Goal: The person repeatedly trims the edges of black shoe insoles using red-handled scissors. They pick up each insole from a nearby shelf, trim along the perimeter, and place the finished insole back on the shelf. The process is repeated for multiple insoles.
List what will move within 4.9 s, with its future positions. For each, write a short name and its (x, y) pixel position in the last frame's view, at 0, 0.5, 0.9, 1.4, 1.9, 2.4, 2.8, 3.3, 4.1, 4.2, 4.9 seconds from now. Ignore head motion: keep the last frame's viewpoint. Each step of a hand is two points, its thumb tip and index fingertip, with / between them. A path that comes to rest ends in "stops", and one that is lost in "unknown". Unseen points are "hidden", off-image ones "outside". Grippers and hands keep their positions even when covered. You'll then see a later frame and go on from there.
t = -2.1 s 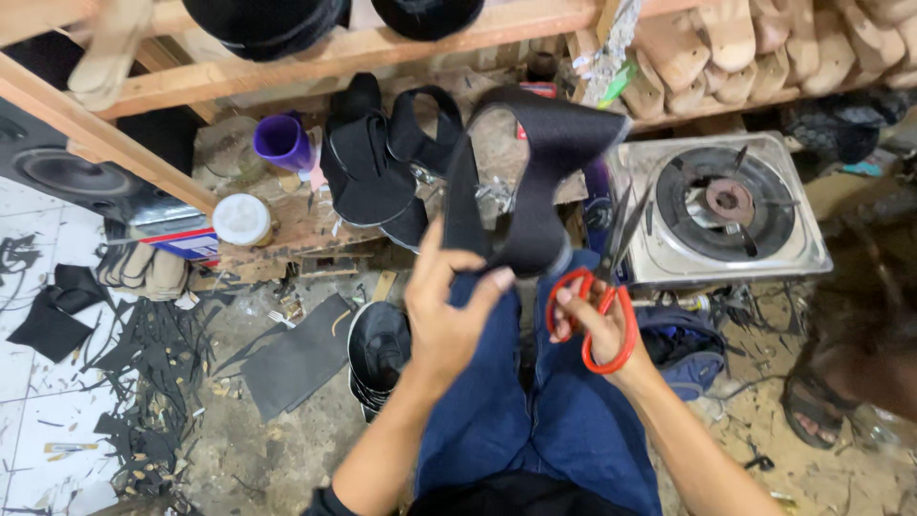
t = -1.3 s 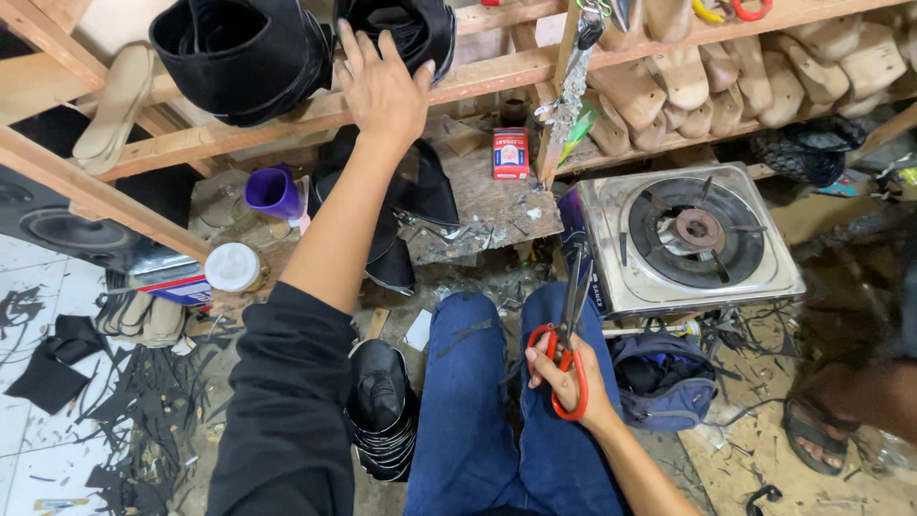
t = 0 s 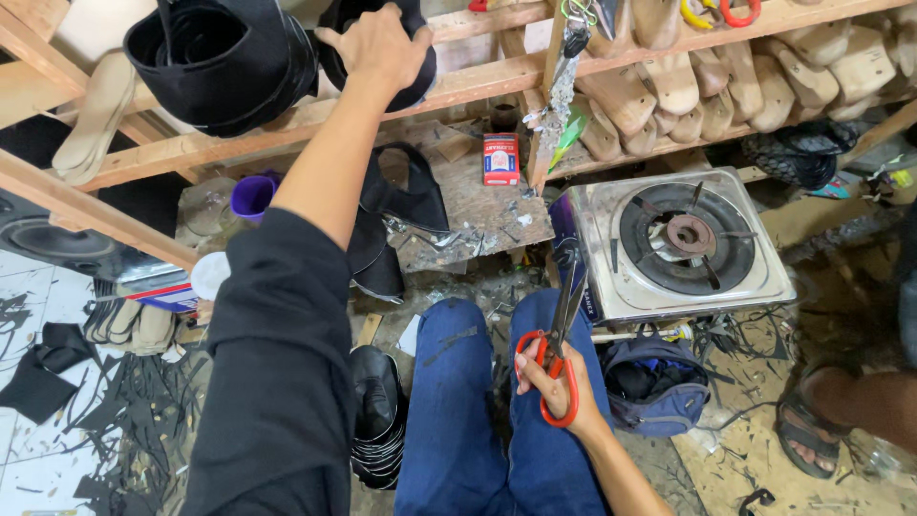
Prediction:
red-handled scissors: (553, 350) (548, 351) (552, 354) (569, 351) (566, 356) (582, 376) (548, 385) (540, 389) (549, 400) (541, 401) (542, 409)
black shoe upper piece: (375, 43) (369, 73) (369, 73) (369, 73) hidden hidden hidden hidden hidden hidden hidden
black shoe upper piece: (407, 191) (407, 191) (412, 193) (434, 317) (392, 367) (450, 419) (468, 423) (483, 431) (425, 419) (443, 426) (434, 429)
left hand: (429, 32)/(396, 17) (436, 43)/(414, 8) (398, 174)/(382, 174) (451, 319)/(452, 272) (433, 363)/(417, 319) (462, 385)/(448, 344) (430, 393)/(453, 370) (438, 410)/(462, 385) (427, 394)/(427, 395) (413, 394)/(428, 389) (433, 399)/(434, 376)
right hand: (520, 359)/(528, 359) (514, 361)/(523, 364) (520, 363)/(528, 363) (533, 359)/(539, 362) (529, 366)/(536, 367) (526, 409)/(546, 387) (513, 401)/(535, 388) (518, 415)/(536, 388) (535, 448)/(570, 382) (534, 443)/(564, 380) (530, 452)/(570, 413)

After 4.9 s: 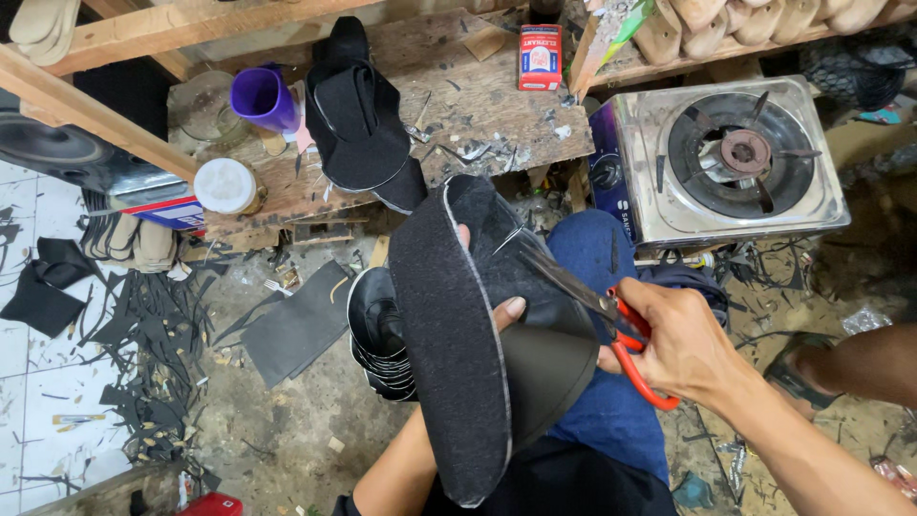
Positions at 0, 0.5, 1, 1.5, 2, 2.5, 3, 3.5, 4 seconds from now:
red-handled scissors: (609, 312) (607, 312) (599, 307) (607, 311) (601, 304) (592, 295) (587, 298) (596, 314) (605, 279)
black shoe upper piece: (481, 335) (484, 338) (496, 346) (473, 344) (482, 343) (469, 334) (470, 334) (470, 349) (460, 290)
left hand: (497, 299)/(495, 275) (499, 305)/(486, 266) (501, 280)/(469, 240) (477, 270)/(459, 237) (497, 281)/(457, 247) (509, 284)/(471, 239) (508, 290)/(471, 250) (506, 292)/(468, 251) (506, 307)/(492, 252)
right hand: (594, 357)/(641, 316) (591, 362)/(623, 305) (599, 333)/(622, 304) (582, 353)/(632, 318) (597, 350)/(630, 307) (570, 342)/(619, 303) (568, 349)/(615, 307) (571, 350)/(628, 328) (579, 328)/(633, 256)

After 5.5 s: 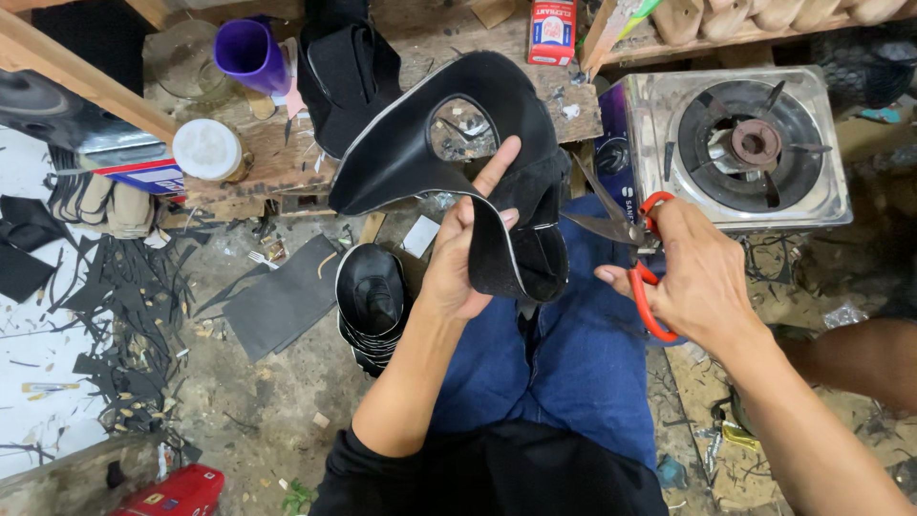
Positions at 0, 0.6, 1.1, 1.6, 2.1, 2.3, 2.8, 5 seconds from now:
red-handled scissors: (635, 236) (625, 216) (620, 220) (610, 232) (625, 215) (620, 213) hidden (657, 180)
black shoe upper piece: (473, 172) (490, 199) (485, 183) (486, 185) (465, 248) (511, 285) (608, 186) hidden
left hand: (507, 216)/(482, 216) (529, 243)/(529, 169) (521, 237)/(524, 167) (520, 239)/(525, 174) (523, 229)/(515, 185) (536, 242)/(529, 200) (526, 262)/(525, 207) unknown
right hand: (598, 271)/(654, 217) (592, 261)/(653, 205) (587, 261)/(647, 211) (577, 262)/(637, 232) (593, 228)/(599, 247) (581, 234)/(583, 229) (572, 218)/(565, 200) (618, 183)/(606, 191)

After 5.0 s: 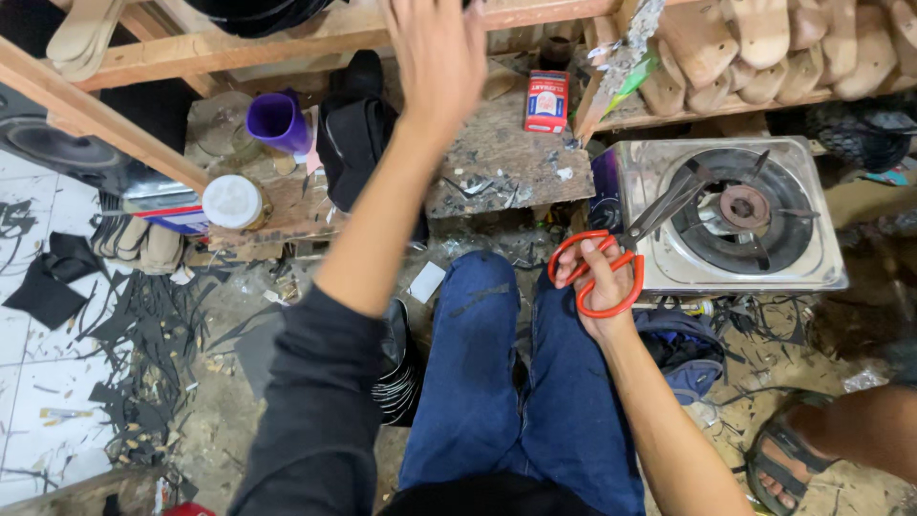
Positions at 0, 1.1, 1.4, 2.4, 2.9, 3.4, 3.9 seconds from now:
red-handled scissors: (628, 241) (606, 266) (606, 269) (615, 365) (594, 371) (557, 366) (567, 352)
bunch of black shoe uppers: (355, 143) (355, 143) (359, 188) (408, 361) stops
black shoe upper piece: hidden hidden hidden (501, 379) (485, 432) (486, 386) (490, 376)
right hand: (590, 242)/(580, 249) (570, 265)/(567, 272) (569, 267)/(567, 273) (566, 381)/(586, 368) (554, 378)/(572, 367) (516, 389)/(541, 363) (527, 377)/(551, 355)

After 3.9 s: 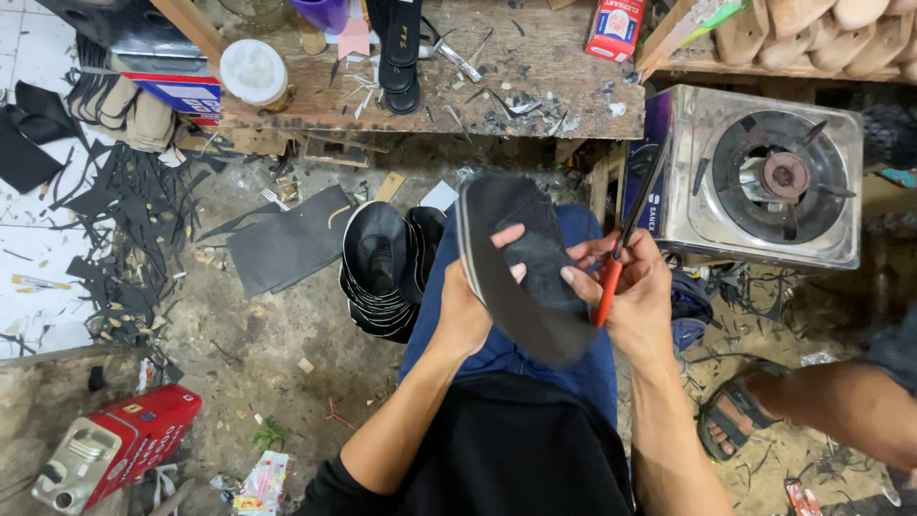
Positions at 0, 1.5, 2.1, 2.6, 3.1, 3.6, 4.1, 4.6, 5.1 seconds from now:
red-handled scissors: (620, 251) (603, 301) (584, 304) (586, 310) (590, 322) stops
black shoe upper piece: (526, 269) (500, 241) (518, 261) (511, 281) (497, 251) (507, 255) (528, 306) (519, 304) (521, 309)
left hand: (526, 274)/(521, 233) (515, 267)/(505, 220) (515, 271)/(494, 227) (522, 278)/(489, 231) (510, 269)/(498, 233) (511, 264)/(508, 230) (509, 265)/(495, 232) (511, 269)/(495, 235) (524, 282)/(510, 245)
right hand: (569, 273)/(602, 251) (585, 333)/(629, 293) (577, 333)/(606, 300) (571, 338)/(605, 317) (567, 340)/(609, 336) (571, 342)/(608, 323) (592, 335)/(613, 322) (590, 343)/(612, 327) (591, 338)/(612, 332)

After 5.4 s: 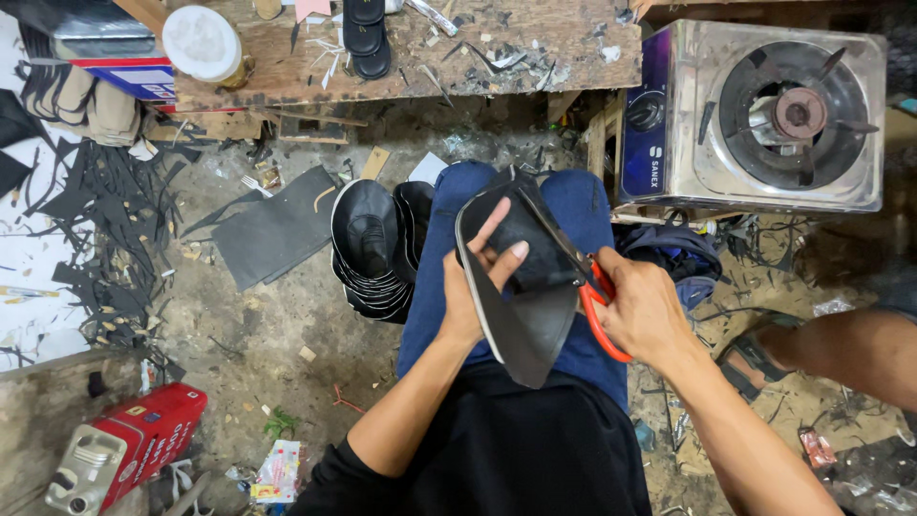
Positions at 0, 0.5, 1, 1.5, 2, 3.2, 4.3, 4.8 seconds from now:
red-handled scissors: (586, 272) (578, 260) (616, 234) (597, 206) (602, 203) (685, 202) (635, 229) (634, 221)
black shoe upper piece: (519, 272) (523, 261) (504, 238) (516, 233) (491, 225) (538, 216) (508, 118) hidden
left hand: (522, 247)/(502, 200) (530, 249)/(514, 203) (502, 222)/(479, 169) (523, 218)/(511, 198) (529, 219)/(527, 200) (447, 245)/(449, 198) (454, 199)/(427, 188) unknown
right hand: (580, 293)/(610, 282) (576, 282)/(607, 279) (587, 245)/(616, 262) (554, 228)/(572, 227) (555, 229)/(575, 225) (669, 206)/(630, 195) (607, 223)/(596, 228) (596, 222)/(592, 228)

